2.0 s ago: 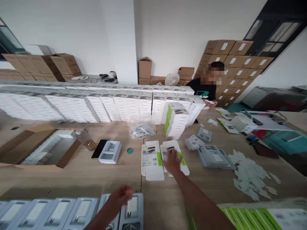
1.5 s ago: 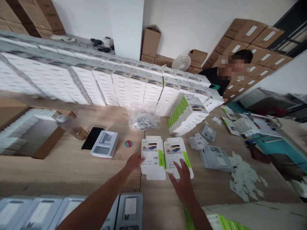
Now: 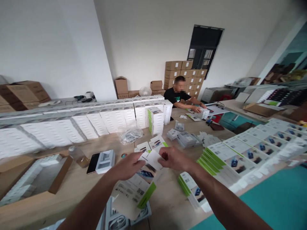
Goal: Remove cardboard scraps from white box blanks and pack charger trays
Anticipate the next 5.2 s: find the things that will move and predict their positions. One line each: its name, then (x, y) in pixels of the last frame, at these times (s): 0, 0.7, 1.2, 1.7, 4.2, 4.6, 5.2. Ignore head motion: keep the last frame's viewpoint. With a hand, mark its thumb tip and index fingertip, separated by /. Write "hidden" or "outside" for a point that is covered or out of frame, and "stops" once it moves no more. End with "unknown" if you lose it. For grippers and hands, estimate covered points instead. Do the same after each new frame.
white and green printed box: (139, 182) (144, 188) (137, 197) (130, 197) hidden (90, 174) (105, 210)
small white hang tab: hidden hidden hidden hidden hidden (141, 132) (123, 160)
left hand: (147, 161)/(149, 163) (151, 173)/(155, 174) (141, 180)/(144, 182) (123, 181)/(125, 179) unknown
right hand: (160, 161)/(163, 161) (164, 176)/(162, 176) (158, 178)/(158, 177) (143, 179)/(144, 169) unknown

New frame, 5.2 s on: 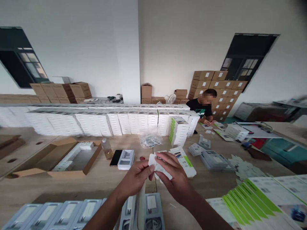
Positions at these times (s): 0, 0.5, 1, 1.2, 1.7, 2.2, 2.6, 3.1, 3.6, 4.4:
white and green printed box: (139, 204) (141, 211) (142, 207) (141, 208) (143, 209) (137, 215) (146, 205) (152, 168) (155, 165) (160, 166)
small white hang tab: (155, 163) (156, 166) (159, 170) (158, 166) (158, 168) (151, 171) (160, 170) (155, 167) (161, 155) (164, 160)
left hand: (155, 165)/(151, 178) (158, 171)/(157, 181) (158, 169)/(158, 178) (156, 170)/(156, 179) (157, 173)/(156, 180) (151, 176)/(151, 183) (162, 172)/(161, 180) (138, 141)/(143, 148) (156, 154)/(156, 157) (163, 165)/(164, 158)
right hand: (159, 172)/(154, 160) (162, 170)/(156, 164) (162, 168)/(156, 169) (164, 168)/(159, 167) (163, 172)/(161, 174) (177, 194)/(177, 194) (163, 173)/(160, 171) (162, 166)/(162, 165) (164, 155)/(164, 156) (166, 158)/(169, 157)

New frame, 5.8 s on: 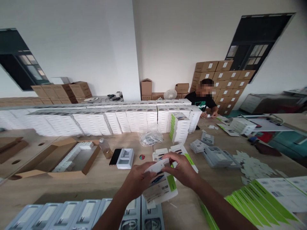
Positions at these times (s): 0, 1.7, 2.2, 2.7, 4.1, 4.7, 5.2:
white and green printed box: (159, 183) (143, 196) (155, 189) (159, 184) (153, 193) stops
left hand: (154, 173)/(159, 167) (138, 199)/(156, 186) (150, 180)/(153, 177) (149, 171)/(142, 157) (146, 177)/(150, 170) (150, 175)/(150, 160) (148, 174)/(151, 162)
right hand: (164, 170)/(163, 164) (152, 185)/(158, 180) (161, 181)/(156, 179) (165, 175)/(161, 172) (167, 167)/(170, 171) (163, 172)/(168, 173) (163, 169)/(164, 170)

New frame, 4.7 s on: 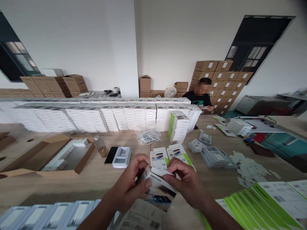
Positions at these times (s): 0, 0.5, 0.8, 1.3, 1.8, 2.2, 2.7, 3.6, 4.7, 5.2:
small white hang tab: (160, 171) (160, 168) (158, 166) (156, 165) (154, 166) (154, 166) (158, 165) (159, 164) hidden hidden
left hand: (150, 182)/(150, 164) (147, 179)/(150, 165) (148, 179)/(151, 164) (146, 175)/(150, 162) (145, 173)/(149, 161) (146, 172)/(150, 164) (148, 174)/(155, 165) (149, 175)/(151, 169) (152, 179)/(154, 166) (151, 173)/(154, 169)
right hand: (165, 177)/(169, 178) (165, 175)/(165, 175) (164, 172)/(164, 174) (161, 172)/(162, 174) (159, 169)/(160, 173) (159, 170)/(160, 172) (160, 169)/(162, 173) (162, 170)/(164, 173) (160, 169)/(161, 174) (160, 172)/(160, 175)

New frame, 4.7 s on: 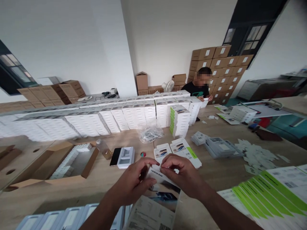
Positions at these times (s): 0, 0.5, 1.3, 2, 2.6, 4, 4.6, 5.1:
white and green printed box: (156, 200) (156, 199) (157, 200) (156, 205) (160, 212) outside outside (113, 227)
left hand: (155, 179)/(156, 165) (153, 174)/(156, 168) (149, 185)/(153, 180) (146, 189)/(150, 185) (147, 181)/(148, 180) outside outside/(101, 216) outside/(108, 208)
right hand: (162, 169)/(163, 173) (162, 172)/(163, 174) (166, 184)/(164, 173) (165, 184)/(163, 180) (165, 178)/(161, 177) (177, 215)/(174, 212) (154, 201)/(152, 193) outside/(107, 213)

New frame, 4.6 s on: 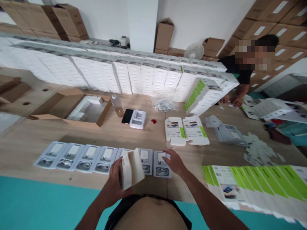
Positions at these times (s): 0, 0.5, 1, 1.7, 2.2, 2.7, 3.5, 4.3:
white and green printed box: (131, 169) (137, 168) (134, 175) (148, 172) (155, 161) (159, 157) (182, 168) (186, 179)
plastic tray with charger and cable: (162, 164) (162, 164) (164, 165) (175, 156) (178, 149) (177, 147) hidden hidden
left hand: (133, 186)/(122, 157) (139, 174)/(130, 154) (137, 192)/(122, 167) (158, 182)/(136, 162) (156, 170)/(146, 151) (158, 168)/(150, 148) (175, 158)/(166, 141) (190, 160)/(186, 146)
right hand: (165, 158)/(163, 152) (138, 173)/(133, 158) (171, 171)/(163, 152) (182, 166)/(192, 142) (182, 157)/(195, 141) (180, 155)/(192, 139) (201, 161)/(197, 148) (210, 155)/(205, 146)

